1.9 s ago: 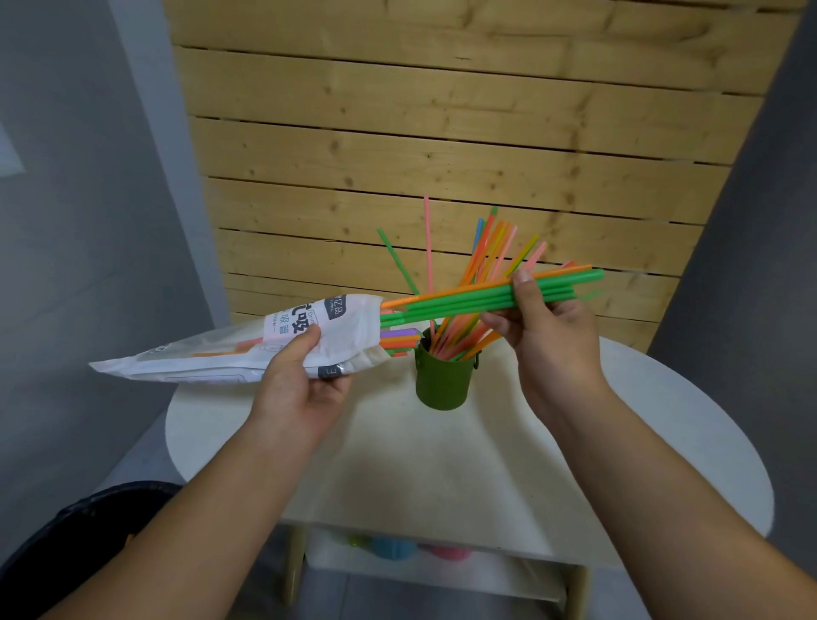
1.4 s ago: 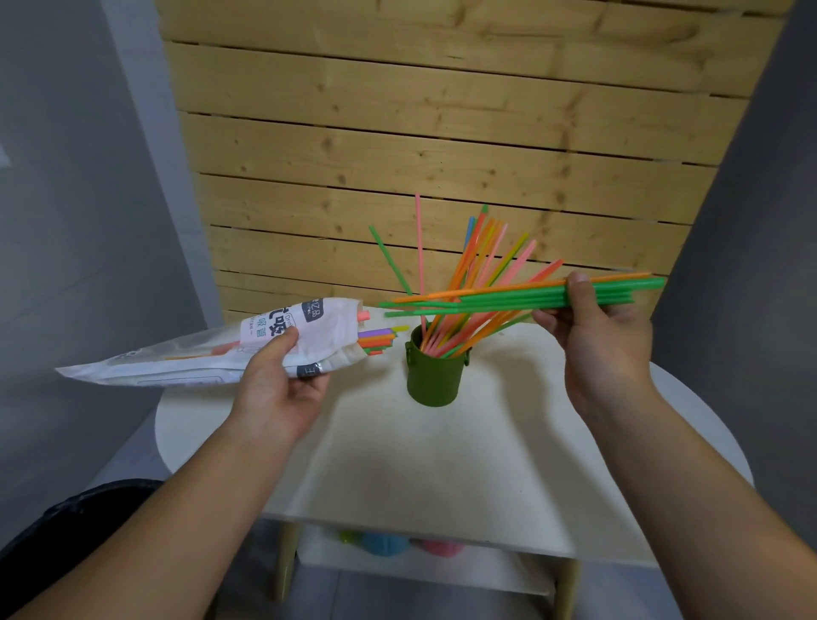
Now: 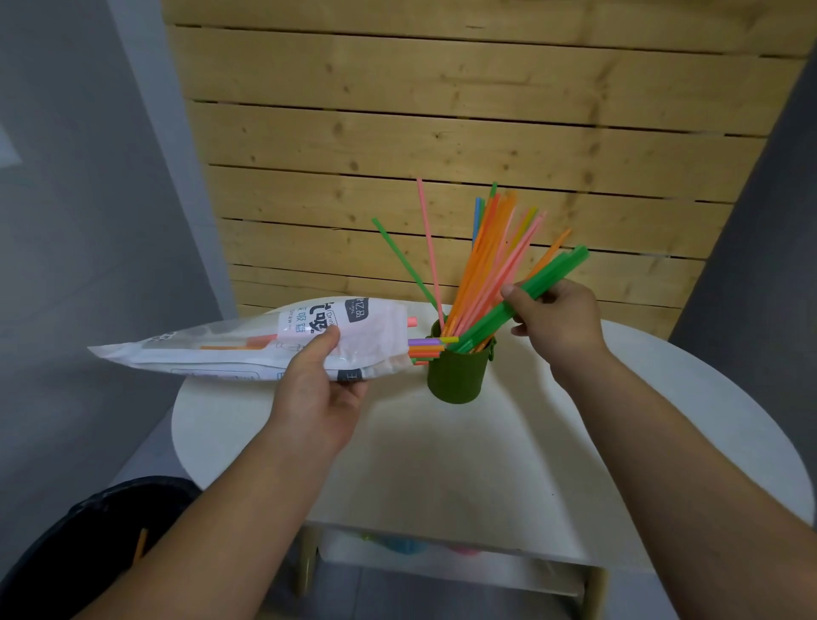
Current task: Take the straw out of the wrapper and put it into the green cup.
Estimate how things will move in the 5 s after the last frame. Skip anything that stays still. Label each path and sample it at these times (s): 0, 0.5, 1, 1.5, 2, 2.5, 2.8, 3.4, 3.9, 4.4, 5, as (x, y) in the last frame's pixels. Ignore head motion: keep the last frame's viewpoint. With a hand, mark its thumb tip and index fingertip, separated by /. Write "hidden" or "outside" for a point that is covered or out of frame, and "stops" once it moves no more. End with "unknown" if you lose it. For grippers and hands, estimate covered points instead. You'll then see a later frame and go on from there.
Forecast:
white plastic straw wrapper: (271, 343) (272, 343) (273, 334) (261, 332) (288, 339) (258, 342) (262, 342) (268, 342) (274, 341) stops
bunch of purple, yellow and green straws: (414, 341) (417, 343) (426, 342) (420, 333) (443, 331) (549, 286) (561, 287) (532, 305) (514, 300) (531, 325) (539, 325)
left hand: (351, 328)/(341, 314) (354, 327)/(343, 313) (357, 319)/(345, 304) (349, 315)/(337, 304) (368, 325)/(355, 314) (341, 324)/(333, 316) (345, 326)/(336, 316) (353, 327)/(341, 319) (354, 328)/(342, 317) (354, 325)/(342, 313) (359, 324)/(351, 310)
right hand: (507, 286)/(510, 289) (510, 308)/(517, 303) (480, 313)/(468, 342) (472, 328)/(468, 325) (467, 316)/(467, 319) (615, 252)/(599, 269) (630, 245)/(609, 270) (542, 267)/(539, 288) (500, 287)/(503, 297) (485, 311)/(515, 323) (433, 334)/(430, 353)

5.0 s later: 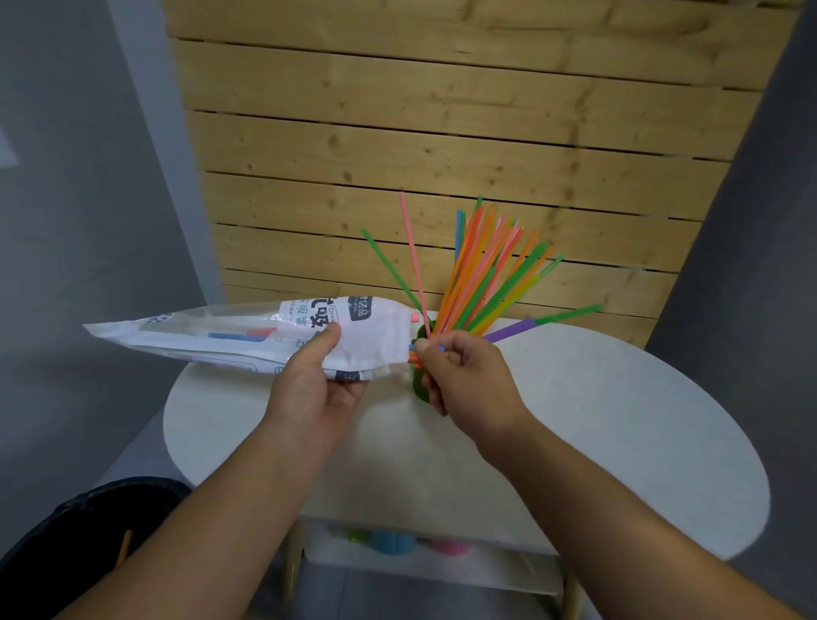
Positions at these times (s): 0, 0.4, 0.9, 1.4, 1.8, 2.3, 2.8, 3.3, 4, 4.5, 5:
white plastic straw wrapper: (268, 336) (248, 333) (260, 339) (242, 344) (237, 343) (241, 342) (248, 342) (249, 342) (263, 342) stops
bunch of blue, orange and green straws: (412, 353) (394, 341) (407, 343) (473, 328) (509, 324) (561, 314) (522, 312) (501, 305) (499, 305) (510, 307) (517, 304)
left hand: (350, 325)/(343, 312) (332, 320)/(323, 310) (341, 327)/(333, 319) (321, 328)/(316, 318) (318, 330)/(315, 320) (320, 327)/(314, 318) (328, 327)/(320, 318) (327, 330)/(321, 318) (340, 329)/(333, 317) (339, 330)/(334, 319) (341, 326)/(336, 312)
right hand: (420, 336)/(416, 354) (463, 326)/(455, 341) (433, 322)/(416, 333) (519, 299)/(497, 312) (575, 300)/(547, 309) (608, 286)/(581, 296) (543, 277)/(527, 289) (511, 279)/(508, 295) (493, 290)/(483, 303) (488, 305)/(487, 310) (470, 331)/(460, 374)

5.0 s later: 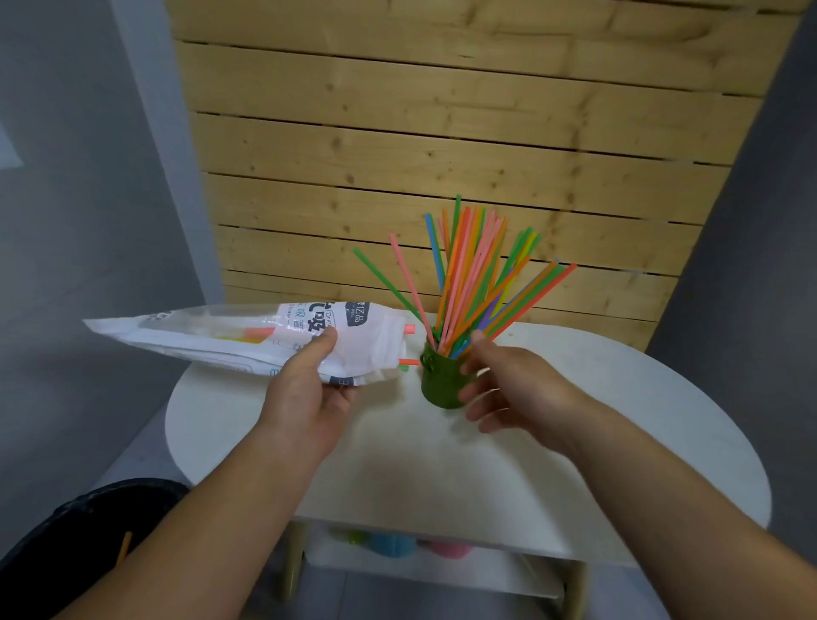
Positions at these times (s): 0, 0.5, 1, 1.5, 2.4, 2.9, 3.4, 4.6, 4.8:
white plastic straw wrapper: (266, 340) (274, 314) (239, 302) (267, 342) (253, 358) (266, 352) (260, 351) (263, 346) (265, 341)
bunch of pink and green straws: (406, 331) (302, 311) (422, 375) (416, 345) (513, 312) (587, 306) (522, 317) (521, 330) (521, 330)
bunch of thick yellow and pink straws: hidden (255, 306) (239, 303) (257, 342) (246, 363) (264, 355) (260, 353) (263, 346) (266, 341)
left hand: (345, 328)/(339, 314) (376, 353)/(367, 322) (349, 328)/(339, 299) (352, 338)/(348, 322) (337, 344)/(330, 329) (353, 345)/(346, 331) (349, 345)/(340, 330) (352, 344)/(341, 326) (356, 347)/(342, 324)
right hand: (473, 334)/(463, 376) (436, 345)/(404, 350) (422, 353)/(412, 363) (430, 337)/(429, 335) (556, 288)/(535, 300) (603, 274)/(586, 293) (509, 299)/(509, 316) (469, 379)/(499, 390) (461, 373)/(453, 405)

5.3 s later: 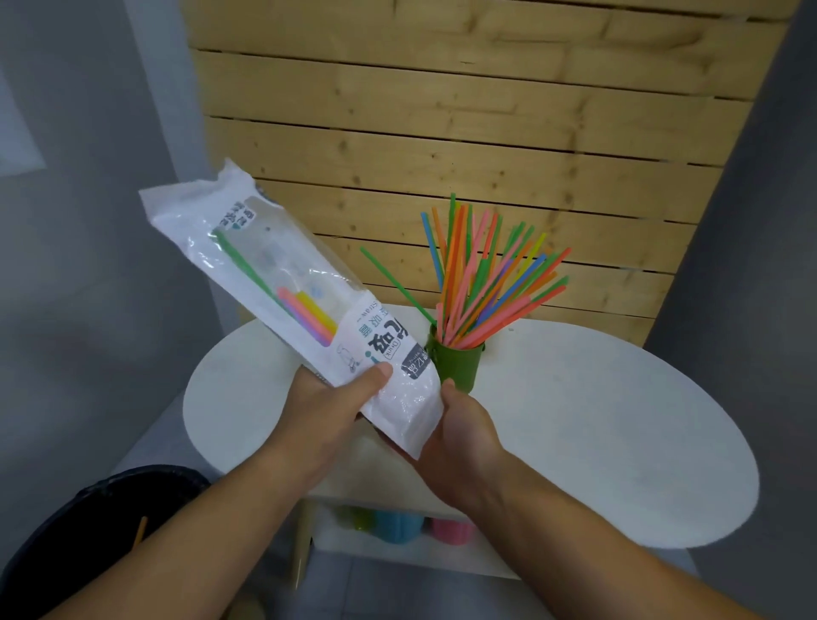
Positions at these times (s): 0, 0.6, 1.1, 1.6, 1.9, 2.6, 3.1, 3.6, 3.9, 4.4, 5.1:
white plastic straw wrapper: (304, 300) (258, 319) (274, 349) (269, 351) (268, 350) (270, 347) (271, 346) (265, 324) (280, 309) (281, 276) (250, 277)
bunch of thick yellow and pink straws: (323, 326) (411, 371) (458, 341) (536, 309) (513, 321) (492, 318) stops
bunch of purple and green straws: (268, 289) hidden hidden hidden hidden hidden hidden (235, 326) (258, 312) (292, 305) (282, 315)
left hand: (386, 367)/(379, 336) (344, 335)/(339, 314) (354, 349)/(346, 331) (345, 345)/(337, 329) (345, 348)/(338, 329) (344, 345)/(336, 326) (347, 346)/(337, 324) (357, 343)/(344, 319) (377, 350)/(369, 324) (361, 328)/(368, 313) (342, 326)/(335, 302)
right hand: (443, 376)/(392, 371) (422, 376)/(419, 366) (489, 327)/(484, 330) (573, 280)/(559, 305) (532, 301)/(530, 315) (507, 298)/(504, 313) (483, 316)/(488, 317) (468, 354)/(449, 388) (428, 351)/(395, 353) (422, 358)/(388, 351) (403, 359)/(387, 371)

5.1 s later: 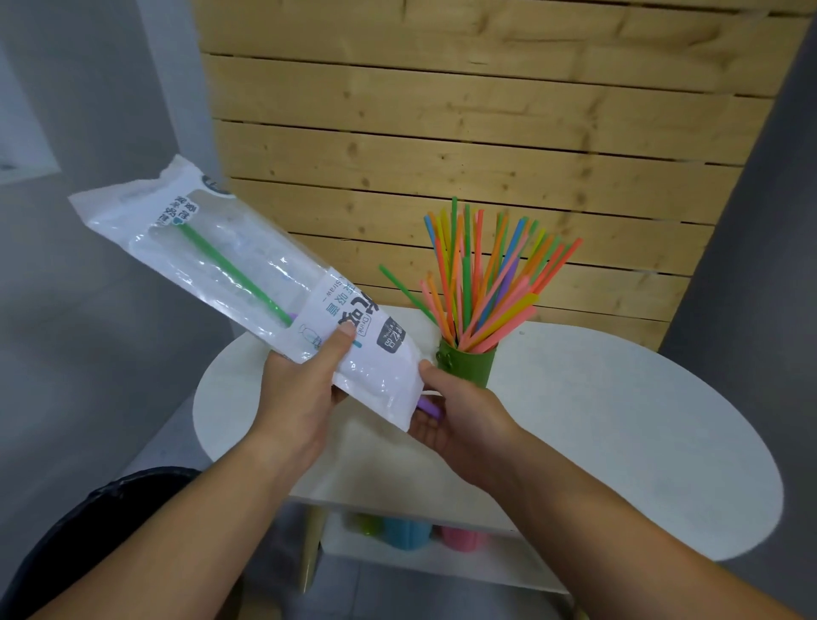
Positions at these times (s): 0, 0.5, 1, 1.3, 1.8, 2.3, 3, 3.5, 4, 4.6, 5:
white plastic straw wrapper: (259, 281) (284, 290) (286, 280) (287, 286) (245, 273) (214, 274) (232, 282) (254, 296) (229, 334) (262, 339) (267, 338)
bunch of purple and green straws: (291, 320) (290, 318) (295, 312) (307, 325) (402, 401) (394, 365) (415, 362) (431, 360) (506, 339) (603, 318) (574, 320)
left hand: (352, 330)/(345, 307) (304, 300)/(355, 301) (380, 328)/(374, 311) (370, 351)/(367, 320) (359, 328)/(347, 301) (338, 323)/(329, 296) (355, 321)/(350, 296) (366, 329)/(362, 306) (341, 330)/(330, 314) (372, 342)/(353, 327) (377, 343)/(358, 327)
right hand: (413, 364)/(397, 376) (422, 355)/(391, 355) (406, 358)/(381, 357) (400, 359)/(380, 353) (411, 354)/(392, 384) (413, 366)/(413, 364) (435, 361)/(429, 358) (440, 352)/(437, 347) (568, 326)/(548, 333) (665, 291)/(648, 299) (608, 304)/(603, 297)

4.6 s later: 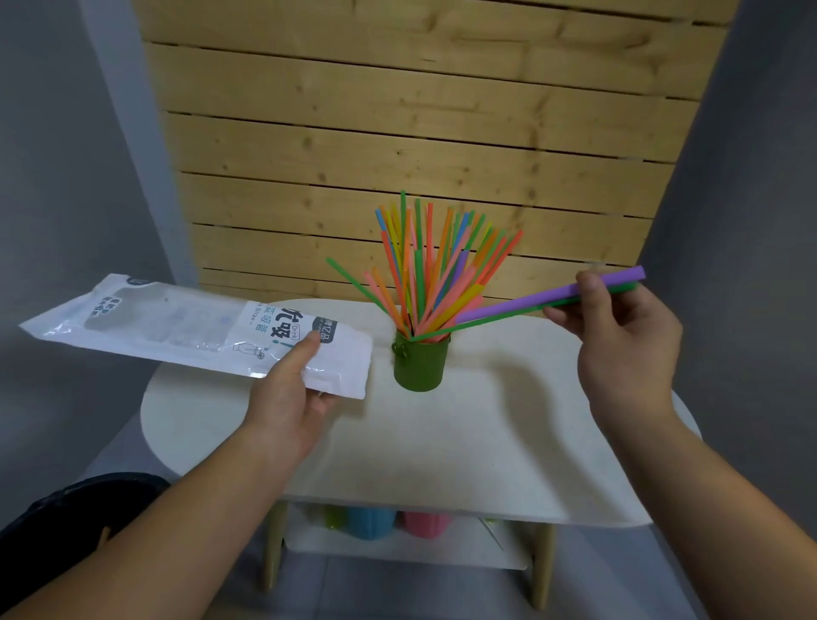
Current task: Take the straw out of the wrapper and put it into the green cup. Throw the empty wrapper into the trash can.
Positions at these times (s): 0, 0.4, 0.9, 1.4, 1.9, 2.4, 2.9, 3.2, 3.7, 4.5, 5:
white plastic straw wrapper: (208, 334) (213, 333) (207, 332) (215, 331) (209, 332) (210, 333) (206, 333) (203, 332) (215, 331) (230, 390) (33, 608)
bunch of purple and green straws: (536, 303) (508, 305) (512, 297) (493, 303) (493, 283) (471, 303) (460, 304) (454, 309) (448, 305) (436, 310) (436, 310)
left hand: (323, 334)/(305, 320) (327, 335)/(309, 319) (322, 331)/(301, 315) (328, 336)/(310, 320) (318, 334)/(298, 318) (319, 338)/(302, 321) (315, 336)/(295, 318) (314, 336)/(297, 319) (317, 339)/(304, 320) (274, 401)/(279, 381) (27, 610)/(84, 605)
right hand: (589, 276)/(574, 285) (537, 290)/(532, 283) (545, 275)/(538, 270) (514, 285)/(508, 279) (512, 253)/(504, 247) (482, 276)/(475, 274) (470, 281)/(463, 283) (459, 295)/(463, 294) (449, 293)/(445, 292) (375, 372)/(358, 402) (164, 543)/(158, 578)

